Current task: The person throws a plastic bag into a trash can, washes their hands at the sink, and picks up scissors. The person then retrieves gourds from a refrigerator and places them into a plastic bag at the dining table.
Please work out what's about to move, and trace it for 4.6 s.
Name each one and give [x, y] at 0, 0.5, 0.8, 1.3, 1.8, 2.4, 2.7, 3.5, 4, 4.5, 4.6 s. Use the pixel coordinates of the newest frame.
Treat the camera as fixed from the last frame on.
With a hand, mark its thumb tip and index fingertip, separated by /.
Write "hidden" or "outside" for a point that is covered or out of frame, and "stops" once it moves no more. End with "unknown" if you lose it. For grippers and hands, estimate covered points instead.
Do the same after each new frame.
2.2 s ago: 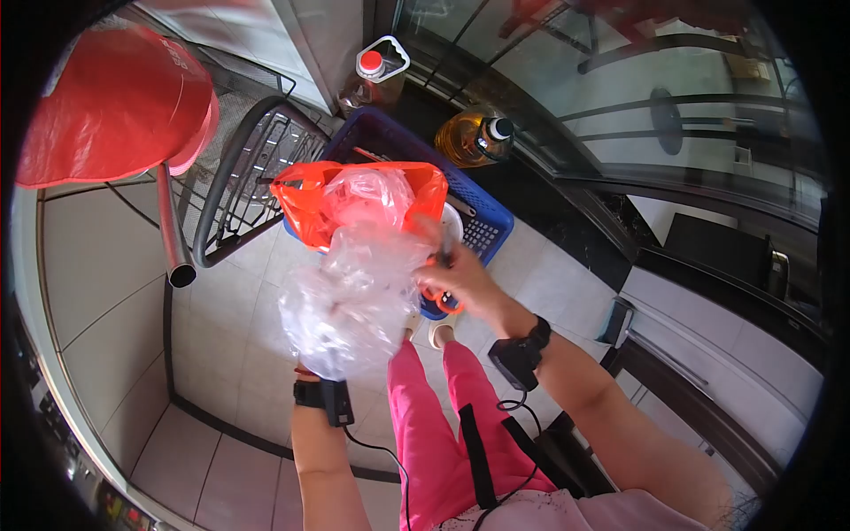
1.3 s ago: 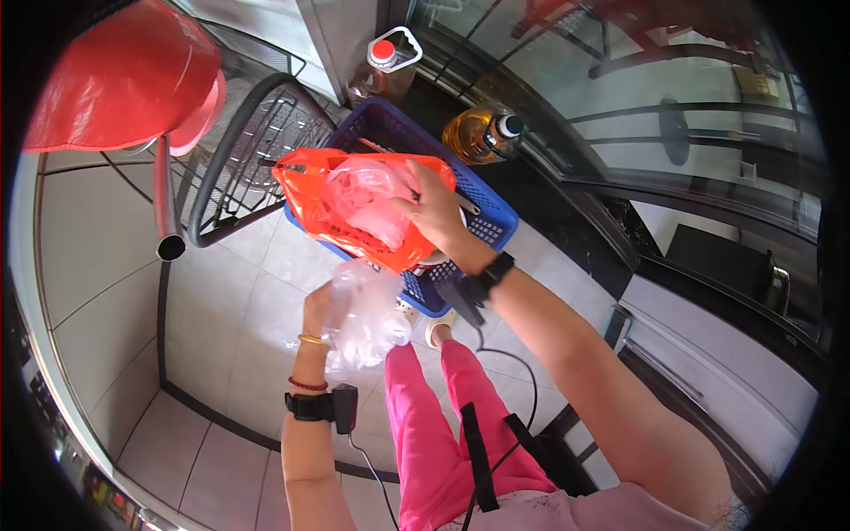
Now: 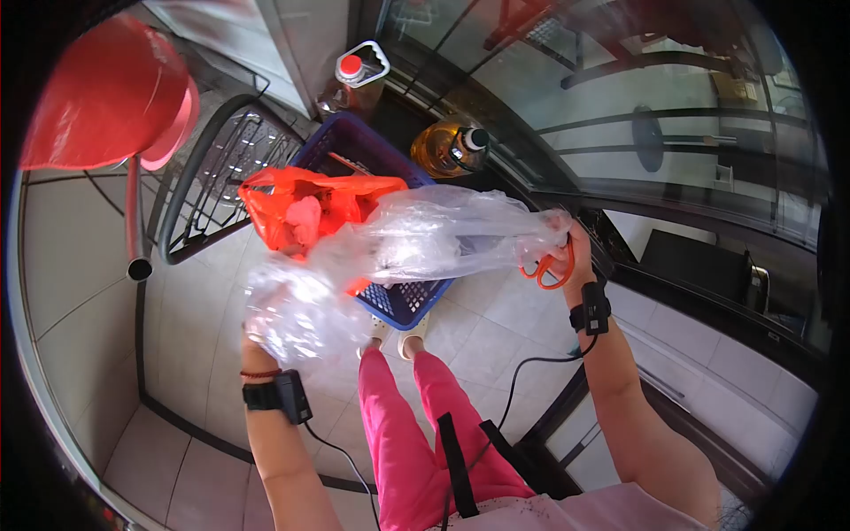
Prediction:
red-handled scissors: [550, 263] [537, 301] [518, 322] [562, 328] [577, 347] [602, 389] [656, 444] [668, 436] [700, 393] [741, 315] [744, 298]
clear plastic bag: [452, 234] [491, 263] [499, 323] [513, 294] [540, 304] [584, 353] [671, 434] [689, 422] [725, 392] [774, 305] [783, 270]
crumpled wad of clear plastic bags: [305, 308] [402, 330] [421, 320] [331, 230] [331, 232] [359, 235] [360, 236] [360, 236] hidden hidden hidden
left hand: [295, 307]/[296, 286] [412, 307]/[426, 272] [450, 313]/[453, 303] [297, 213]/[281, 216] [302, 207]/[289, 212] [365, 288]/[362, 256] [494, 387]/[496, 327] [694, 377]/[690, 366] [741, 352]/[739, 345] [770, 265]/[768, 264] [772, 259]/[770, 257]
right hand: [559, 218]/[550, 217] [539, 263]/[536, 269] [513, 312]/[513, 319] [569, 303]/[566, 303] [588, 324]/[582, 320] [612, 363]/[611, 365] [664, 422]/[661, 427] [676, 422]/[673, 419] [706, 382]/[701, 380] [745, 300]/[741, 300] [748, 285]/[744, 285]

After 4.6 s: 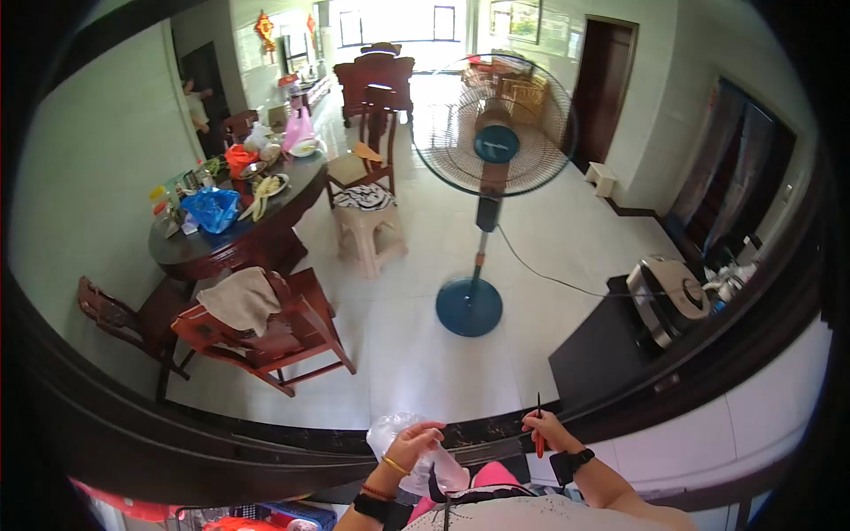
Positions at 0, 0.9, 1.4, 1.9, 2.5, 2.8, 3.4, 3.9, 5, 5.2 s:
red-handled scissors: [539, 433] [390, 238] [334, 205] [316, 194] [336, 165] [366, 161] [441, 171] [492, 181] [528, 156] [517, 142]
clear plastic bag: [414, 451] [335, 260] [344, 224] [306, 205] [321, 174] [338, 158] [352, 139] [402, 128] [474, 114] [477, 112]
left hand: [431, 431]/[440, 425] [373, 240]/[377, 242] [336, 206]/[338, 210] [313, 194]/[315, 194] [333, 162]/[337, 165] [337, 155]/[341, 158] [376, 136]/[378, 137] [405, 131]/[408, 133] [471, 112]/[473, 114] [465, 110]/[467, 111]
right hand: [527, 420]/[526, 422] [379, 235]/[380, 241] [325, 196]/[327, 200] [317, 180]/[319, 185] [338, 165]/[337, 168] [365, 162]/[365, 162] [439, 172]/[444, 173] [491, 182]/[496, 183] [526, 156]/[529, 157] [515, 142]/[518, 144]

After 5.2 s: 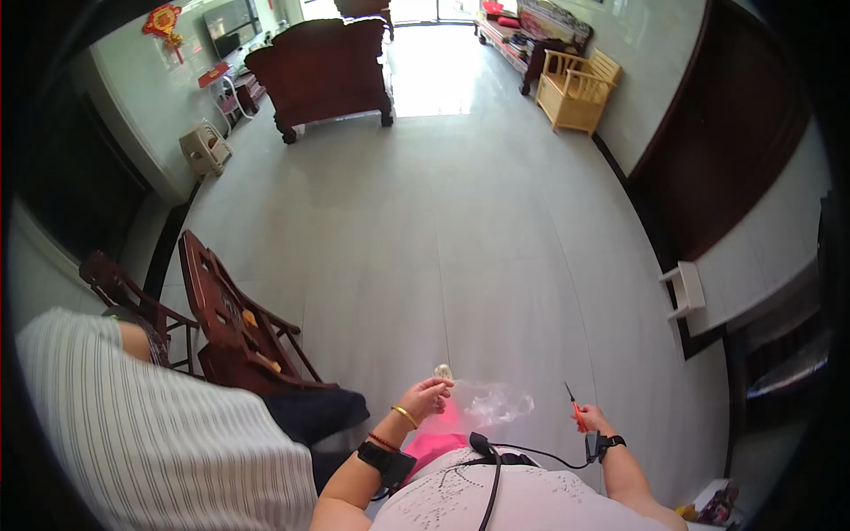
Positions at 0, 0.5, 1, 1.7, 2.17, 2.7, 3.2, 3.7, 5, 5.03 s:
red-handled scissors: [578, 412] [498, 242] [427, 129] [357, 147] [218, 147] [138, 196] [114, 211] [106, 228] [84, 231] [83, 230]
clear plastic bag: [485, 405] [393, 266] [321, 208] [219, 207] [177, 193] [139, 222] [125, 197] [111, 220] hidden hidden
left hand: [445, 383]/[452, 384] [387, 240]/[392, 239] [310, 206]/[313, 204] [213, 187]/[216, 185] [169, 187]/[171, 188] [136, 194]/[139, 198] [112, 212]/[114, 210] [103, 230]/[105, 228] [83, 230]/[86, 230] [82, 229]/[85, 229]
right hand: [574, 415]/[578, 416] [571, 297]/[575, 304] [428, 132]/[432, 133] [357, 150]/[362, 147] [219, 148]/[221, 147] [139, 193]/[137, 194] [122, 186]/[121, 187] [115, 193]/[115, 193] [94, 206]/[95, 206] [93, 206]/[95, 206]

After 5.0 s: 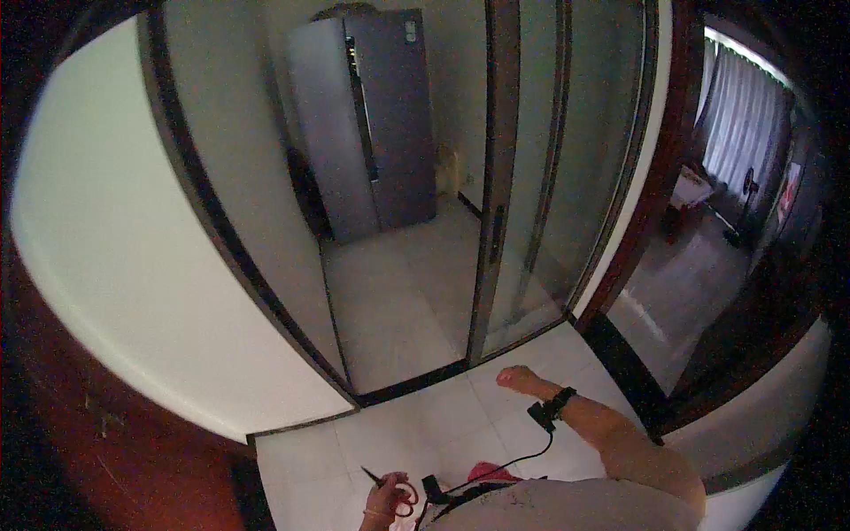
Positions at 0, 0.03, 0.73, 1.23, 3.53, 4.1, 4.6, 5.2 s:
red-handled scissors: [394, 493] [390, 480] outside hidden hidden outside [244, 509] [243, 462]
right refrigerator door: [398, 119] [398, 119] [398, 119] [398, 119] [650, 325] [641, 256] stops
bunch of green gourds: hidden hidden hidden hidden [196, 164] [196, 164] [257, 138] [287, 128]
left hand: [392, 479]/[403, 479] [389, 467]/[400, 467] outside unknown
right hand: [496, 385]/[499, 383] [492, 379]/[495, 376] [517, 490]/[513, 485] [610, 502]/[606, 492] outside [320, 262]/[341, 273] unknown

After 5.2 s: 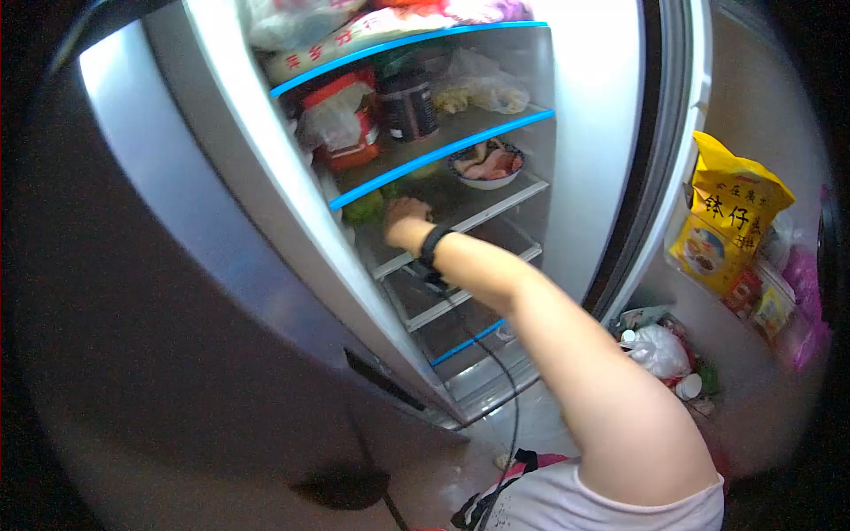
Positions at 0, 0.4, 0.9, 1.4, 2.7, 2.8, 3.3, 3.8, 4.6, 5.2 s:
red-handled scissors: outside outside outside outside [617, 520] [611, 528] outside hidden hidden hidden
clear plastic bag: hidden hidden hidden outside [654, 475] [652, 477] outside hidden hidden hidden
right refrigerator door: [730, 265] [730, 265] [730, 265] [730, 265] [730, 265] [720, 277] [683, 268] [678, 279] hidden hidden
bunch of green gourds: [368, 206] [372, 203] [398, 238] [545, 520] [732, 421] [729, 416] [710, 454] [687, 490] hidden hidden
left hand: [408, 520]/[424, 522] [415, 529]/[430, 530] outside outside [620, 505]/[621, 502] [612, 514]/[614, 510] outside outside unknown
right hand: [393, 227]/[398, 207] [393, 221]/[397, 220] [421, 259]/[432, 267] [539, 407]/[558, 417] [728, 414]/[730, 417] [728, 401]/[730, 404] [710, 371]/[714, 371] [694, 422]/[696, 420] unknown

